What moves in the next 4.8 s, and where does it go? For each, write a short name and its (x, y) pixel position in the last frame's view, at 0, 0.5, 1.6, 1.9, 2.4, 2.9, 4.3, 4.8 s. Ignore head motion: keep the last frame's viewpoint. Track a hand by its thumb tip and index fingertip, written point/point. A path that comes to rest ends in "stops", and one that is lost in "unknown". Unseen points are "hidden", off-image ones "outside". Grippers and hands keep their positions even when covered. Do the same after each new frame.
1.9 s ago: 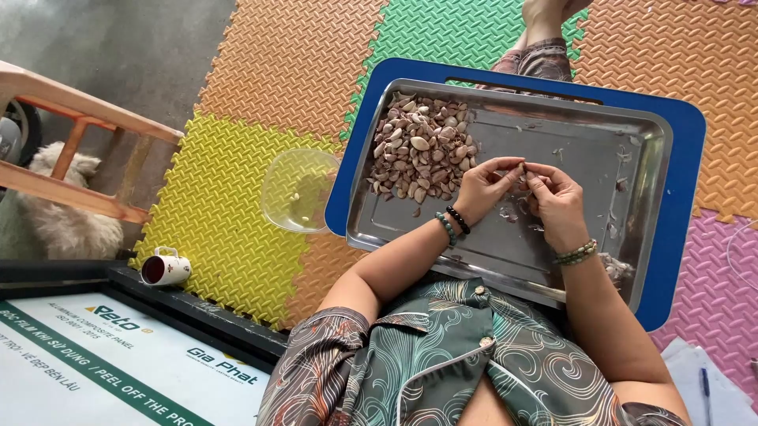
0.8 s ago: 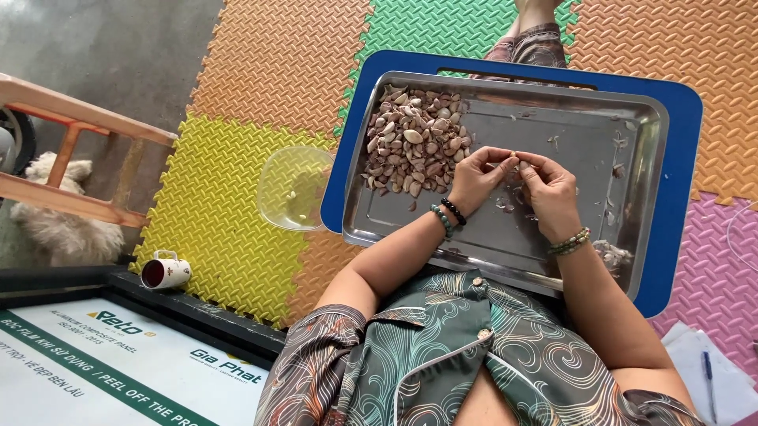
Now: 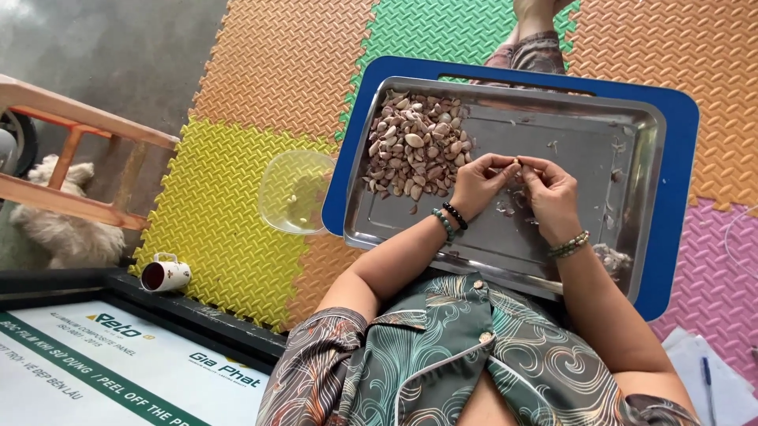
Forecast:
small garlic clove: (516, 163) (518, 164) (517, 165) (517, 164) (516, 164) (517, 165) (505, 149) (516, 161)
left hand: (517, 166)/(515, 160) (518, 166)/(516, 159) (518, 168)/(515, 161) (516, 167)/(514, 160) (516, 167)/(513, 161) (516, 168)/(514, 162) (503, 149)/(505, 144) (518, 163)/(514, 156)

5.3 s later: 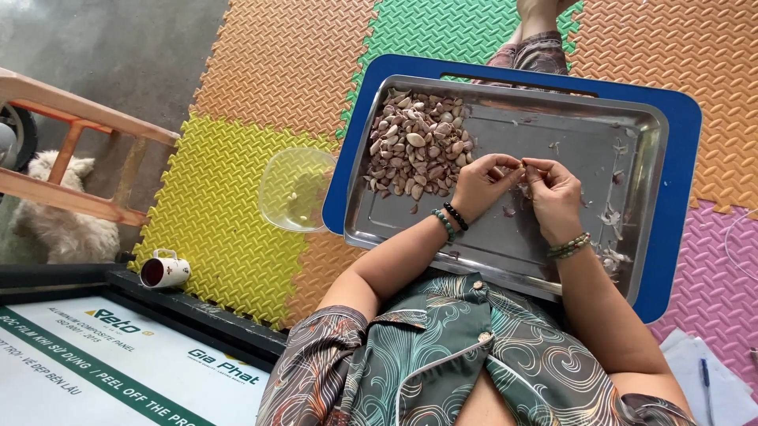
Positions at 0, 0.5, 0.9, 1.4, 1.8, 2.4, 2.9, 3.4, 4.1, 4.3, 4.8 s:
small garlic clove: (523, 168) (522, 170) (518, 164) (519, 164) (520, 166) (522, 163) (510, 157) (517, 163) (520, 167) (524, 166) (514, 161)
small dark-handled knife: (538, 160) (546, 158) (522, 166) (524, 166) (525, 165) (526, 165) (527, 166) hidden hidden hidden hidden
left hand: (522, 170)/(518, 163) (522, 174)/(517, 166) (516, 165)/(516, 158) (515, 170)/(519, 159) (517, 171)/(519, 160) (518, 164)/(520, 156) (506, 154)/(508, 148) (518, 164)/(513, 158) (520, 169)/(515, 164) (521, 170)/(519, 164) (515, 162)/(515, 153)
right hand: (528, 165)/(525, 162) (549, 158)/(544, 153) (528, 166)/(524, 162) (527, 166)/(523, 161) (527, 167)/(523, 163) (533, 164)/(528, 160) (532, 163)/(531, 160) (529, 164)/(525, 160) (529, 165)/(525, 163) (531, 164)/(527, 162) (535, 160)/(533, 156)

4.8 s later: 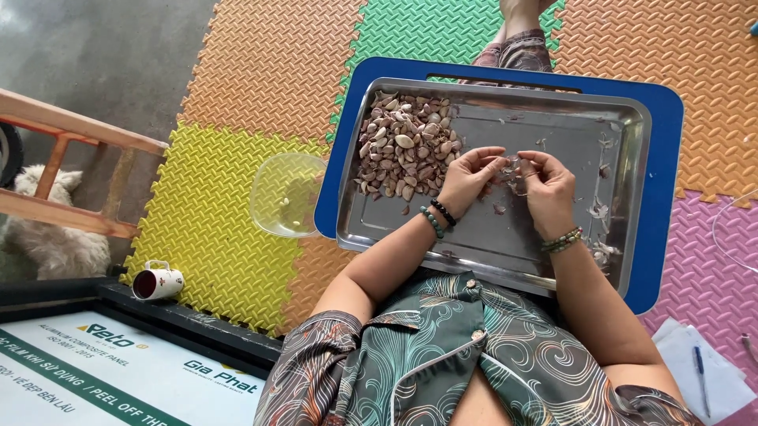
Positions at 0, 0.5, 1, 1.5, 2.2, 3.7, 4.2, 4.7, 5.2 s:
small dark-handled knife: hidden hidden hidden (530, 176) (531, 168) (540, 160) (522, 174) (516, 169) (511, 163)
left hand: (502, 160)/(502, 151) (340, 130)/(338, 112) (329, 131)/(323, 118) (447, 141)/(447, 145) (503, 154)/(506, 155) (505, 166)/(510, 149) (499, 158)/(496, 147) (507, 169)/(506, 155) (501, 163)/(502, 150)
right hand: (522, 158)/(519, 153) (504, 165)/(503, 157) (508, 173)/(504, 162) (512, 169)/(510, 159) (515, 161)/(516, 149) (527, 155)/(522, 162) (534, 157)/(515, 149) (518, 162)/(512, 156) (516, 163)/(512, 152)

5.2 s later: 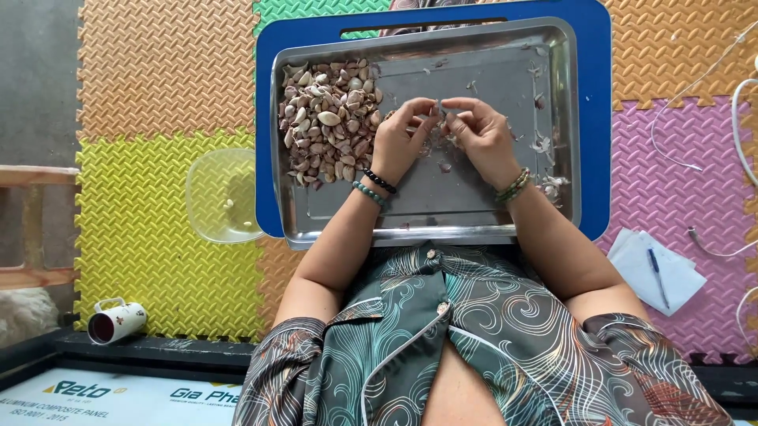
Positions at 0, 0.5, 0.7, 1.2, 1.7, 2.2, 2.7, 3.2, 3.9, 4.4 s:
small dark-handled knife: (444, 116) (467, 127) (454, 116) (467, 129) (454, 116) (464, 130) (465, 127) (469, 127) (470, 122) hidden

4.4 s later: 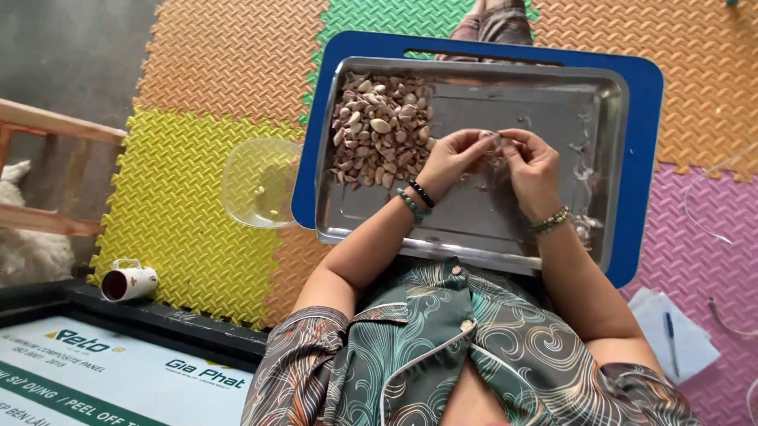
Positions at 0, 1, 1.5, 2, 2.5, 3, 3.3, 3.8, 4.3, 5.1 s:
small dark-handled knife: hidden hidden (499, 144) (505, 150) (510, 155) (509, 159) (506, 158) (514, 156) (493, 143) hidden
right hand: (506, 139)/(501, 134) (498, 141)/(494, 135) (498, 145)/(498, 136) (490, 145)/(482, 135) (497, 147)/(491, 136) (493, 145)/(487, 138) (493, 147)/(487, 140) (507, 142)/(501, 135) (497, 146)/(493, 134) (495, 145)/(490, 137)

